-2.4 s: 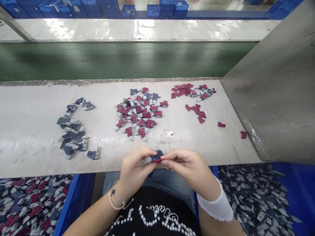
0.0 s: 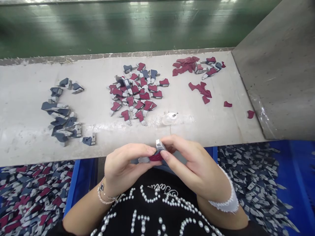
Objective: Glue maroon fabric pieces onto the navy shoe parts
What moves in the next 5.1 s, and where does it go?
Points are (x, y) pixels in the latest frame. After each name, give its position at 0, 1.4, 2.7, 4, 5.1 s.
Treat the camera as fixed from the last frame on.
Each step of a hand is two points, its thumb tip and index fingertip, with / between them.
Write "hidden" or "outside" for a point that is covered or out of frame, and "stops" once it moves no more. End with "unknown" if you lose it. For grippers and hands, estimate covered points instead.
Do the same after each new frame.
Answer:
clear plastic glue bottle: (169, 119) (169, 119) (169, 119) (159, 121) (191, 126)
navy and grey shoe part: (156, 151) (153, 161) hidden hidden hidden
navy and grey shoe part: hidden hidden hidden (116, 116) (142, 129)
navy and grey shoe part: (77, 88) (77, 88) hidden (88, 104) (88, 104)
maroon fabric piece: (228, 104) (228, 104) (224, 102) (203, 100) (203, 100)
left hand: (156, 162)/(154, 152) (154, 165)/(150, 165) unknown
right hand: (162, 150)/(160, 156) (157, 168)/(149, 167) (218, 104)/(228, 98) (156, 126)/(152, 117) (178, 143)/(173, 119)

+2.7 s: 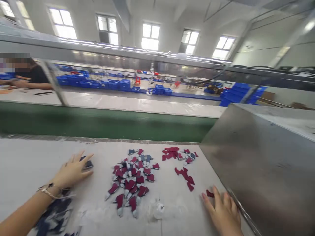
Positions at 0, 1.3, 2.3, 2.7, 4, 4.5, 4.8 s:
clear plastic glue bottle: (158, 210) (151, 212) (168, 222) (167, 234) (159, 233) stops
navy and grey shoe part: hidden (118, 203) (136, 222) (139, 235) stops
maroon fabric piece: (210, 193) (191, 190) stops
right hand: (206, 195)/(214, 188) (149, 220)/(145, 205) outside/(160, 215) outside/(160, 228) outside/(152, 228) outside/(151, 229) outside/(151, 231)

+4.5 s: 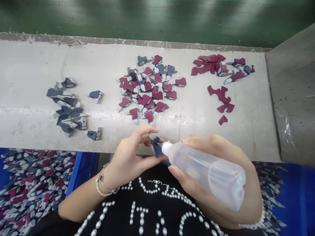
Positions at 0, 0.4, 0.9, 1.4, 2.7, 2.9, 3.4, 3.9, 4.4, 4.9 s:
clear plastic glue bottle: (204, 171) (207, 172) (208, 175) (207, 179) (242, 156) (203, 124) (185, 118) stops
navy and grey shoe part: (157, 146) (157, 147) (158, 146) (155, 143) (147, 141) (145, 140) (151, 135) (154, 138) (159, 137) (162, 143)
maroon fabric piece: (222, 109) (222, 109) (222, 109) (222, 109) (222, 109) (222, 109) (222, 109) (223, 106) (177, 155) (169, 150)
left hand: (167, 158)/(158, 132) (166, 159)/(158, 132) (164, 157)/(159, 133) (160, 153)/(155, 129) (159, 151)/(145, 131) (155, 148)/(145, 136) (154, 141)/(150, 133) (157, 142)/(155, 135) (160, 141)/(158, 135) (161, 149)/(161, 144)
right hand: (168, 165)/(183, 154) (169, 169)/(183, 156) (167, 171)/(183, 161) (165, 174)/(188, 172) (193, 159)/(203, 136) (194, 150)/(194, 113) (182, 129)/(185, 110) (215, 103)/(218, 104) (181, 158)/(182, 164) (171, 147)/(175, 151)

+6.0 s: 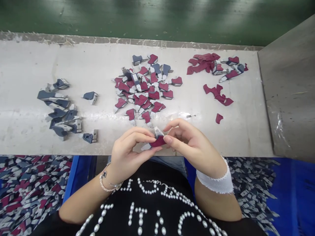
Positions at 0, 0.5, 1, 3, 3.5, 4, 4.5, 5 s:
clear plastic glue bottle: (180, 118) (180, 118) (180, 118) hidden hidden hidden (194, 138) (202, 151)
navy and grey shoe part: (155, 138) (156, 144) (158, 147) hidden hidden hidden (117, 75) (117, 75)
navy and grey shoe part: (90, 96) (90, 96) (90, 96) (86, 98) (89, 101) (127, 142) (147, 131) (156, 140)
maroon fabric piece: (157, 142) (158, 150) (158, 153) hidden hidden hidden hidden hidden
left hand: (158, 148)/(153, 142) (158, 155)/(155, 149) (158, 157)/(156, 151) (98, 103)/(98, 88) (75, 108)/(84, 87) (136, 160)/(122, 139) (154, 139)/(151, 120) (166, 148)/(159, 129)
right hand: (162, 136)/(163, 135) (162, 142)/(159, 148) (161, 147)/(158, 149) unknown

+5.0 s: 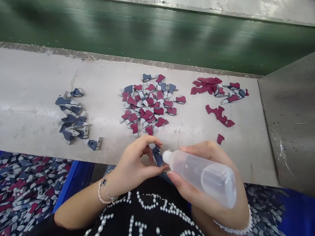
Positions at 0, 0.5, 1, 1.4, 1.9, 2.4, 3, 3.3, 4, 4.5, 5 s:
clear plastic glue bottle: (201, 175) (206, 188) (197, 192) (200, 196) (201, 202) (205, 211) (206, 211) (215, 204) (198, 140) (176, 132) (176, 132)
navy and grey shoe part: (157, 155) (158, 162) (156, 161) (155, 161) (155, 161) (155, 159) (154, 158) (154, 158) (151, 152) (156, 151) (155, 153)
left hand: (167, 165)/(161, 145) (168, 172)/(163, 152) (162, 171)/(160, 152) (160, 171)/(160, 152) (158, 170)/(160, 152) (159, 166)/(158, 150) (159, 163)/(158, 148) (160, 165)/(158, 149) (159, 168)/(152, 145) (153, 156)/(153, 150) (162, 160)/(155, 149)
right hand: (170, 169)/(181, 161) (170, 180)/(184, 173) (164, 184)/(175, 177) (162, 188)/(177, 181) (161, 193)/(178, 190) (161, 197)/(181, 195) (163, 192)/(183, 195) (171, 186)/(187, 184) (188, 153)/(192, 129) (192, 140)/(194, 125) (219, 137)/(218, 135)

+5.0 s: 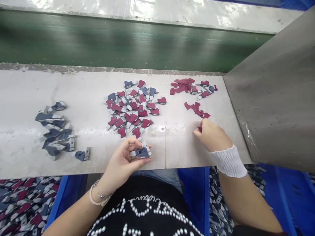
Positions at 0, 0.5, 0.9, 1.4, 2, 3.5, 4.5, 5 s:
navy and grey shoe part: (142, 152) (147, 154) (146, 150) (146, 152) (146, 158) (147, 152) (144, 158) (146, 165)
maroon fabric piece: (200, 129) (184, 146) (149, 155) (149, 155) (153, 167) (150, 154) (145, 163) (145, 172)
left hand: (148, 158)/(141, 149) (152, 161)/(145, 152) (148, 156)/(144, 149) (151, 162)/(146, 155) (148, 166)/(145, 156) (151, 161)/(146, 154) (147, 168)/(145, 161) (147, 176)/(144, 168)
right hand: (199, 130)/(198, 127) (187, 145)/(186, 143) (153, 156)/(154, 154) (150, 156)/(157, 154) (151, 154)/(150, 155) (151, 154)/(159, 158) (147, 154)/(153, 163) (152, 165)/(154, 175)

